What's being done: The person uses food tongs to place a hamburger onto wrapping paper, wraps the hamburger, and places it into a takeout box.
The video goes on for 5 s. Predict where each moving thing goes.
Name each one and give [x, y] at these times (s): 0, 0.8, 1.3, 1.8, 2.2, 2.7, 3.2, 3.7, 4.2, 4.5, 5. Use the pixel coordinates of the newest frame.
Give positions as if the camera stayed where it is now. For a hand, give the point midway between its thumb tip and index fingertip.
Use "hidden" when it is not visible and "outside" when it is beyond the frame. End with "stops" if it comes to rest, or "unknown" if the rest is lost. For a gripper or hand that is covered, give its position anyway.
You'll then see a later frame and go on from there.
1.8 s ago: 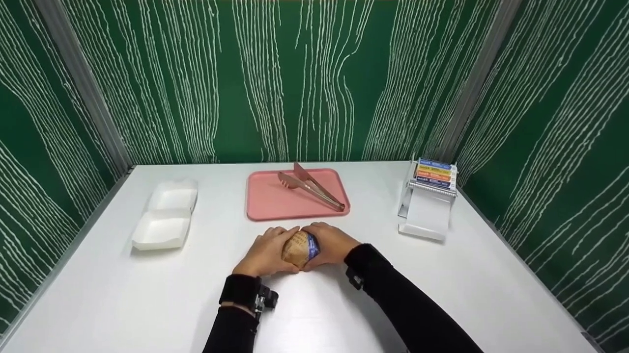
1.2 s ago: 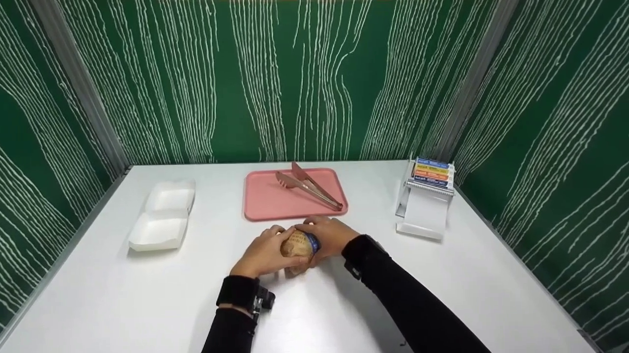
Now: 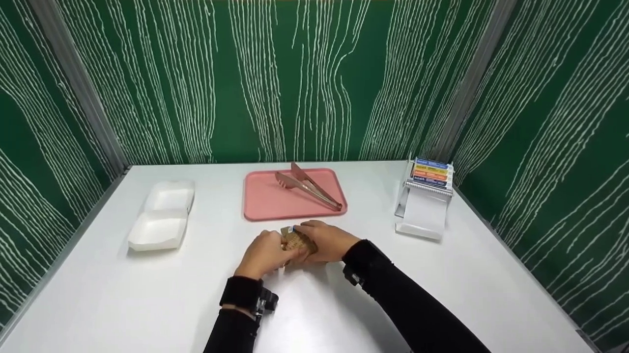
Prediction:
hamburger wrapped in brown paper: [298, 243] [308, 245] [335, 245] [347, 245] stops
white and green clamshell takeout box: [163, 217] [163, 217] [163, 217] [163, 217] [163, 217] [164, 216] [164, 218] [167, 221] [173, 227] [176, 233] [183, 233]
left hand: [307, 251] [307, 259] [303, 260] [248, 226] [167, 209] [150, 231] [139, 243] [146, 245] [154, 253] [160, 256] [165, 248]
right hand: [311, 243] [320, 245] [349, 244] [364, 244] stops

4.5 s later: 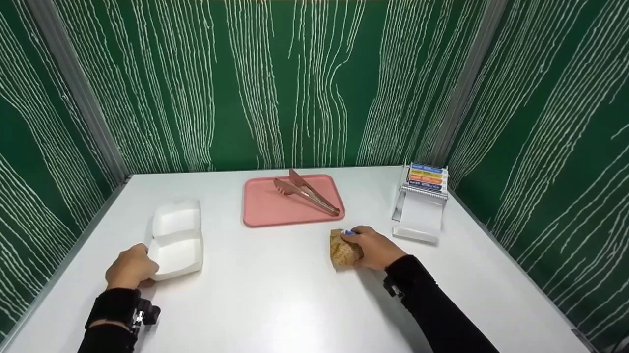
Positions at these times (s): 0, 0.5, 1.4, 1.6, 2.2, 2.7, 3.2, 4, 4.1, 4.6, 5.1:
hamburger wrapped in brown paper: [344, 250] [344, 250] [344, 250] [345, 250] [344, 251] [345, 250] [345, 250] [345, 250] [346, 249] [360, 246] [354, 244]
white and green clamshell takeout box: [177, 239] [184, 240] [212, 241] [220, 240] [247, 238] [269, 236] [290, 237] stops
left hand: [161, 262] [165, 255] [197, 254] [206, 251] [232, 248] [255, 247] [274, 250] [288, 236] [303, 230] [371, 233] [368, 233]
right hand: [361, 249] [361, 249] [361, 249] [361, 249] [361, 249] [361, 249] [362, 249] [361, 247] [360, 244] [379, 231] [374, 237]

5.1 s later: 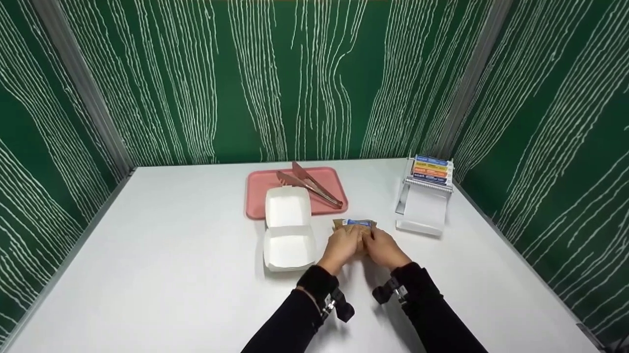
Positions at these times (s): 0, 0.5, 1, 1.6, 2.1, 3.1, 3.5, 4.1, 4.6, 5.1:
hamburger wrapped in brown paper: [357, 236] [347, 222] [297, 225] [289, 250] stops
left hand: [371, 226] [352, 209] [304, 214] [294, 232] [296, 238] [289, 241] [293, 245] [290, 252] [298, 253] [298, 251]
right hand: [377, 230] [365, 216] [321, 213] [309, 236] [311, 235] [316, 247] stops

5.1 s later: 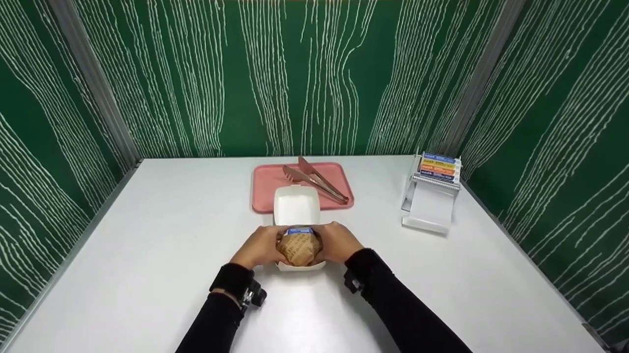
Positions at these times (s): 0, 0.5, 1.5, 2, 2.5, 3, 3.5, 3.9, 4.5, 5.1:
hamburger wrapped in brown paper: [299, 246] [299, 246] [301, 246] [302, 246] [302, 244] [303, 243] [302, 243] [303, 243] [301, 233] [301, 231]
white and green clamshell takeout box: [298, 227] [298, 227] [298, 227] [298, 227] [298, 226] [299, 225] [301, 225] [301, 223] [301, 215] [302, 223]
left hand: [304, 245] [297, 246] [293, 247] [295, 248] [295, 242] [293, 217] [289, 200] [291, 198] [285, 188] [285, 195]
right hand: [320, 246] [324, 244] [326, 232] [331, 245] [329, 237] [338, 206] [335, 201] [334, 200] [336, 188] [338, 197]

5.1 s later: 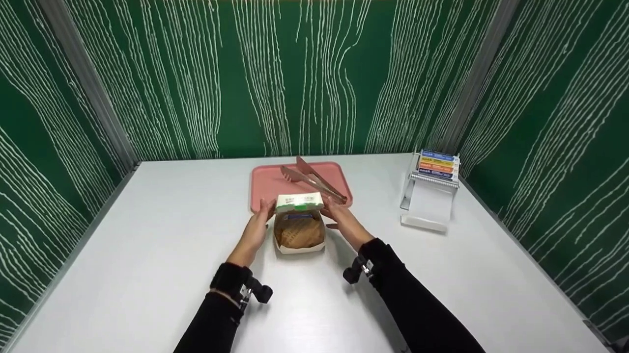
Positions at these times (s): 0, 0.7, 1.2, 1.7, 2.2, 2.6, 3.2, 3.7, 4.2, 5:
left hand: [282, 196] [292, 216] [296, 228] stops
right hand: [336, 197] [330, 226] stops

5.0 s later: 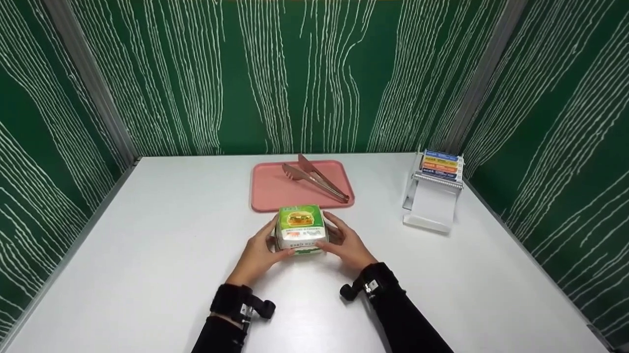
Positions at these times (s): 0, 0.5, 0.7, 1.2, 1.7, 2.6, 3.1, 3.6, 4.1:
left hand: [299, 230] [300, 230] [301, 229] [301, 226] [299, 220] [301, 221] [302, 220] [303, 214] [304, 215]
right hand: [333, 226] [334, 226] [334, 225] [335, 223] [335, 220] [335, 220] [329, 218] [330, 213] [330, 211]

